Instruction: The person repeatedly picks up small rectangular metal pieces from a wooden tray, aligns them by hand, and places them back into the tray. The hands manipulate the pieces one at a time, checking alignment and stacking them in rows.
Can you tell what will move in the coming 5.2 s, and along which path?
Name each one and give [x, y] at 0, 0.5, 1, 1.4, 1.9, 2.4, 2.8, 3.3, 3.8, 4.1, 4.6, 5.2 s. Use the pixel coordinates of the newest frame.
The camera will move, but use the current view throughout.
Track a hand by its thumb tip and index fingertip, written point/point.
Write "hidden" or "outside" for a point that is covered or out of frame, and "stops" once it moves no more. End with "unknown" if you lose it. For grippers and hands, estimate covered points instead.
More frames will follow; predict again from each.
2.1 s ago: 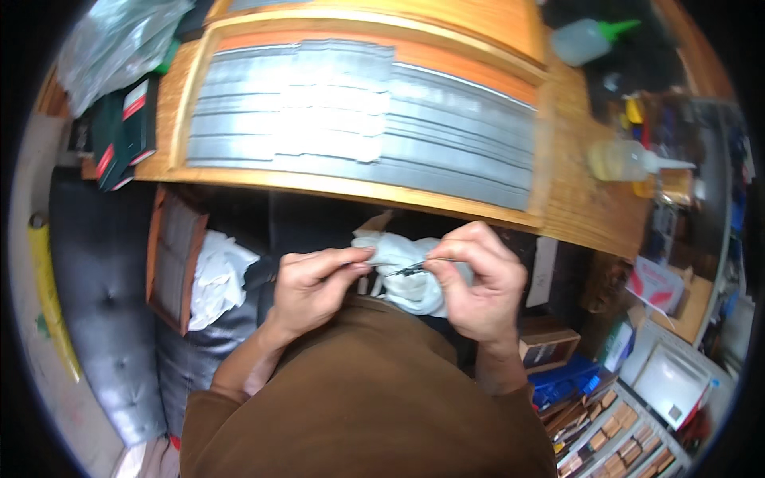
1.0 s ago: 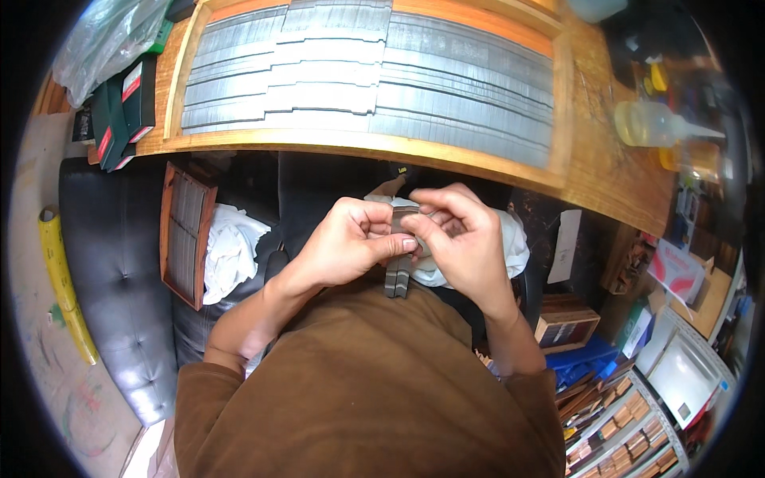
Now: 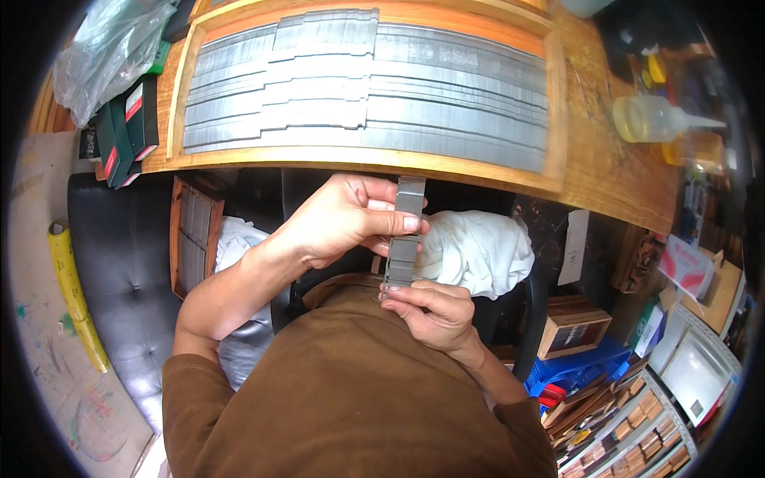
stack of thin grey metal pieces: [405, 233] [409, 233] [404, 233] [393, 237] [359, 247] [363, 240] [362, 243] [364, 244] [365, 246] [364, 245] [363, 242] [370, 239]
left hand: [415, 217]/[421, 207] [419, 215]/[423, 214] [421, 212]/[418, 221] [387, 243]/[398, 221] [366, 251]/[371, 239] [361, 245]/[370, 231] [363, 248]/[371, 234] [368, 249]/[374, 235] [368, 251]/[375, 235] [368, 250]/[376, 236] [368, 246]/[375, 232] [373, 243]/[380, 228]
right hand: [386, 303]/[389, 287] [386, 306]/[387, 290] [381, 308]/[380, 294] [393, 244]/[391, 216] [359, 251]/[359, 240] [362, 246]/[361, 229] [366, 245]/[370, 236] [368, 248]/[375, 240] [370, 249]/[377, 241] [372, 248]/[380, 241] [372, 243]/[377, 235] [590, 215]/[590, 211]

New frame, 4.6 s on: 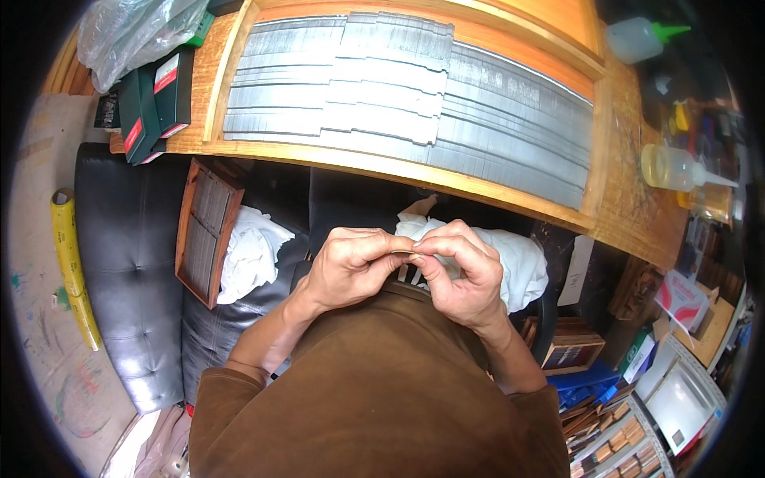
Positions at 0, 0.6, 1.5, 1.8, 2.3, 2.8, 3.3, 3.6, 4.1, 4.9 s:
stack of thin grey metal pieces: [404, 253] [410, 251] [410, 256] [409, 259] [408, 258] [409, 257] [412, 255] [410, 255] [411, 250] [448, 255]
left hand: [406, 257]/[416, 245] [411, 255]/[422, 242] [412, 263]/[423, 247] [413, 264]/[422, 249] [414, 264]/[423, 248] [415, 265]/[422, 248] [417, 262]/[425, 246] [415, 262]/[423, 247] [417, 250]/[426, 240] [457, 272]/[458, 265]
right hand: [414, 256]/[422, 250] [619, 255]/[621, 252] [418, 258]/[423, 250] [412, 262]/[416, 250] [413, 261]/[419, 252] [415, 258]/[421, 252] [422, 254]/[427, 252] [418, 256]/[422, 251] [544, 258]/[548, 255] [456, 256]/[459, 243]

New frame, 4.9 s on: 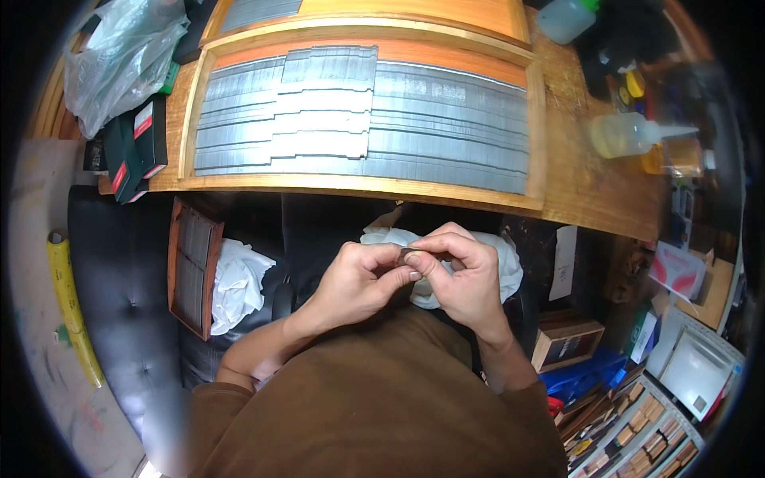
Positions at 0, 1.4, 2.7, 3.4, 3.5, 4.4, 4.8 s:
stack of thin grey metal pieces: [406, 258] [403, 262] [359, 257] [362, 260] [361, 261] [367, 265] [367, 265]
left hand: [418, 274]/[419, 267] [416, 239]/[421, 241] [363, 259]/[368, 255] [365, 266]/[370, 266] [367, 266]/[368, 267] [371, 273]/[376, 265] [373, 271]/[377, 261]
right hand: [414, 258]/[414, 245] [423, 226]/[410, 223] [359, 266]/[353, 243] [362, 266]/[357, 248] [363, 266]/[358, 248] [369, 273]/[364, 256] [370, 274]/[364, 255]

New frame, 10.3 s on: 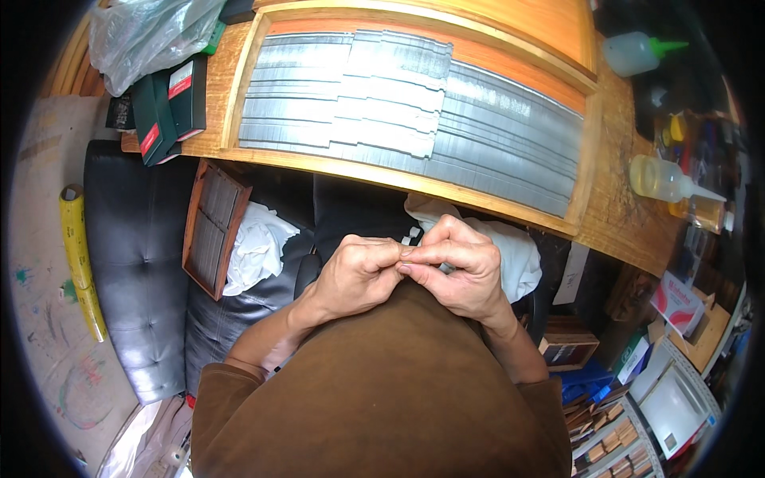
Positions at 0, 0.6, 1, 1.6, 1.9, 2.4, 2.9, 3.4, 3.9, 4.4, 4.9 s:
stack of thin grey metal pieces: [402, 262] [405, 233] [423, 263] [557, 245] [486, 269] [462, 264] [456, 249] [443, 277] [447, 283] [445, 280] [436, 255]
left hand: [407, 264]/[423, 254] [404, 227]/[415, 218] [338, 257]/[435, 257] [469, 266]/[473, 247] [483, 226]/[495, 237] [475, 257]/[476, 253] [474, 239]/[474, 235] [458, 270]/[464, 269] [457, 274]/[464, 274] [457, 268]/[461, 269] [455, 234]/[458, 235]
right hand: [402, 266]/[405, 255] [423, 270]/[441, 265] [430, 275]/[447, 276] [521, 264]/[531, 275] [465, 298]/[482, 304] [446, 300]/[465, 304] [434, 291]/[453, 296] [466, 244]/[456, 247] [455, 248]/[449, 250] [450, 242]/[448, 242] [453, 218]/[441, 212]

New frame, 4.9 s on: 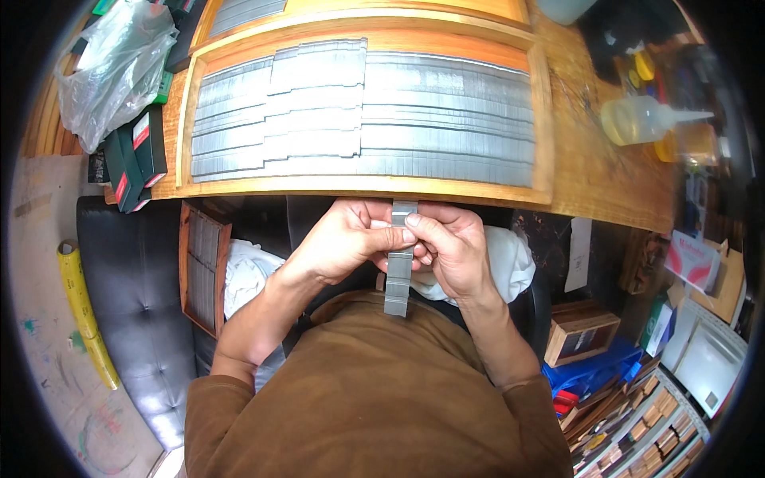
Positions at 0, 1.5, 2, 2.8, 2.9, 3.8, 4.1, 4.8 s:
stack of thin grey metal pieces: [400, 258] [400, 293] [396, 266] [392, 259] [392, 256] [386, 285] [386, 275] outside
left hand: [414, 232]/[421, 233] [413, 274]/[423, 272] [409, 244]/[415, 241] [405, 229]/[411, 230] [405, 231]/[410, 233] [398, 268]/[406, 268] [391, 274]/[399, 266] [240, 147]/[198, 104]
right hand: [412, 216]/[399, 213] [408, 251]/[392, 240] [409, 236]/[391, 219] [403, 213]/[393, 212] [403, 215]/[394, 213] [393, 252]/[385, 245] [385, 265]/[376, 244] outside

